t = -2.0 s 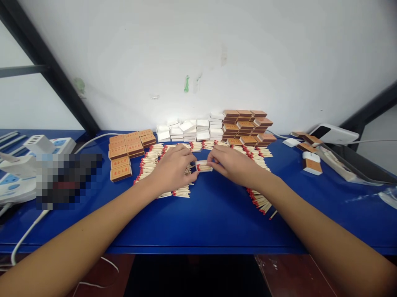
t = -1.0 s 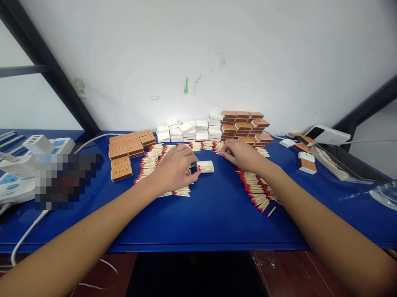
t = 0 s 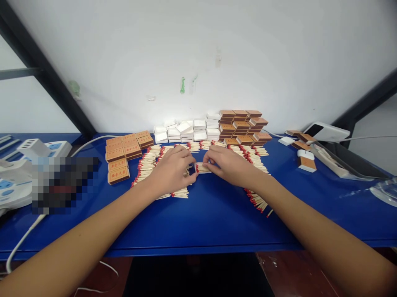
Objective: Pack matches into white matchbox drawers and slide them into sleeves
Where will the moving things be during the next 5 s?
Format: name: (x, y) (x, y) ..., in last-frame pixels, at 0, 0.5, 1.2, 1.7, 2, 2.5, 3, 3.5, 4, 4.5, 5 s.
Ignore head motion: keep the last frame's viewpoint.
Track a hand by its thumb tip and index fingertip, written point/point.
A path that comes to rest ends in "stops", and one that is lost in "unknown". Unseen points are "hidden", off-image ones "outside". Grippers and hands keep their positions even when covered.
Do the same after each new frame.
red-tipped match: hidden hidden hidden (218, 156) (216, 156) (215, 156) (205, 163) hidden hidden hidden hidden
red-tipped match: hidden hidden hidden hidden hidden hidden hidden (210, 157) (214, 155) (215, 155) (202, 166)
right hand: (205, 164)/(206, 167) (222, 151)/(222, 154) (225, 153)/(228, 157) (224, 152)/(229, 156) (220, 155)/(224, 158) (219, 155)/(223, 158) (208, 161)/(213, 164) (212, 157)/(213, 157) (215, 153)/(219, 157) (216, 155)/(222, 159) (205, 166)/(209, 169)

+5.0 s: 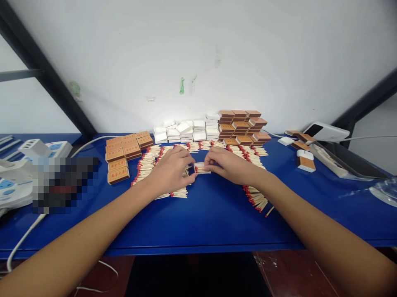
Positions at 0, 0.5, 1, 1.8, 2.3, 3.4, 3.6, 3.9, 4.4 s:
red-tipped match: hidden hidden (216, 151) (203, 164) hidden hidden hidden hidden hidden
right hand: (205, 166)/(208, 169) (221, 151)/(222, 153) (220, 152)/(223, 155) (209, 161)/(210, 164) (209, 154)/(207, 150) (209, 160)/(212, 163) (205, 164)/(206, 168) (210, 165)/(212, 167) (210, 159)/(210, 162)

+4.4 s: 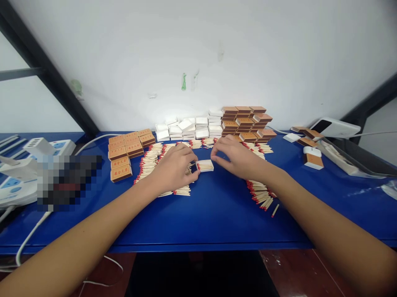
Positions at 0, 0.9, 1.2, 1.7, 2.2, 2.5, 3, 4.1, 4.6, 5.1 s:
red-tipped match: hidden (210, 153) (210, 155) (206, 164) hidden hidden hidden hidden hidden hidden
right hand: (212, 156)/(212, 160) (209, 151)/(213, 153) (210, 153)/(214, 156) (209, 163)/(212, 164) (220, 150)/(220, 153) (227, 153)/(225, 154) (219, 154)/(221, 156) (224, 151)/(225, 154) (217, 155)/(221, 156) (222, 150)/(221, 153)

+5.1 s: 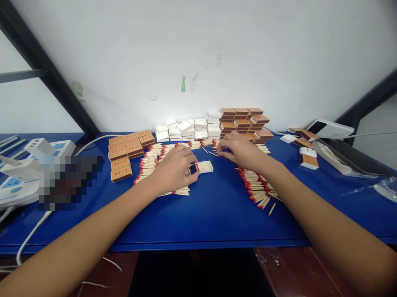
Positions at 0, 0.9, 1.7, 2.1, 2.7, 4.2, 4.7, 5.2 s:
red-tipped match: (213, 153) (215, 154) (215, 161) (213, 162) (206, 163) hidden hidden hidden
red-tipped match: hidden hidden hidden hidden hidden (220, 155) (209, 158) (203, 163)
right hand: (221, 151)/(220, 154) (215, 151)/(216, 154) (217, 160)/(218, 162) (215, 159)/(218, 162) (211, 162)/(212, 164) (226, 153)/(229, 157) (213, 157)/(214, 159) (207, 162)/(208, 166)

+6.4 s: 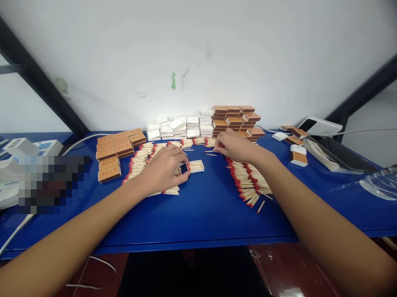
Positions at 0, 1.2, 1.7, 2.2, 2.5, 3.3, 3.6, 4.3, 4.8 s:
red-tipped match: (210, 151) (195, 162) hidden hidden hidden hidden hidden hidden hidden
right hand: (213, 149)/(219, 153) (198, 157)/(198, 162) (197, 155)/(177, 154) (198, 152)/(194, 156) (197, 155)/(202, 158) (198, 158)/(202, 161) (198, 156)/(199, 159) (193, 150)/(186, 150) (196, 149)/(195, 151)

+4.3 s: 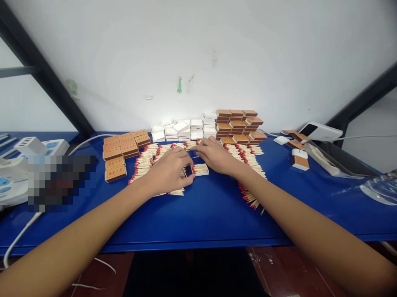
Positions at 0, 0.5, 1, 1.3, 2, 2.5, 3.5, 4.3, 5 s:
orange matchbox sleeve: hidden hidden hidden hidden hidden hidden hidden (241, 114) (225, 160)
red-tipped match: hidden hidden hidden hidden (206, 156) (198, 166) hidden hidden hidden
right hand: (197, 152)/(190, 152) (200, 151)/(199, 153) (200, 154)/(203, 159) (201, 157)/(204, 161) (207, 153)/(211, 157) (197, 164)/(201, 164) (200, 158)/(202, 161) (238, 126)/(233, 125) (229, 161)/(229, 162)

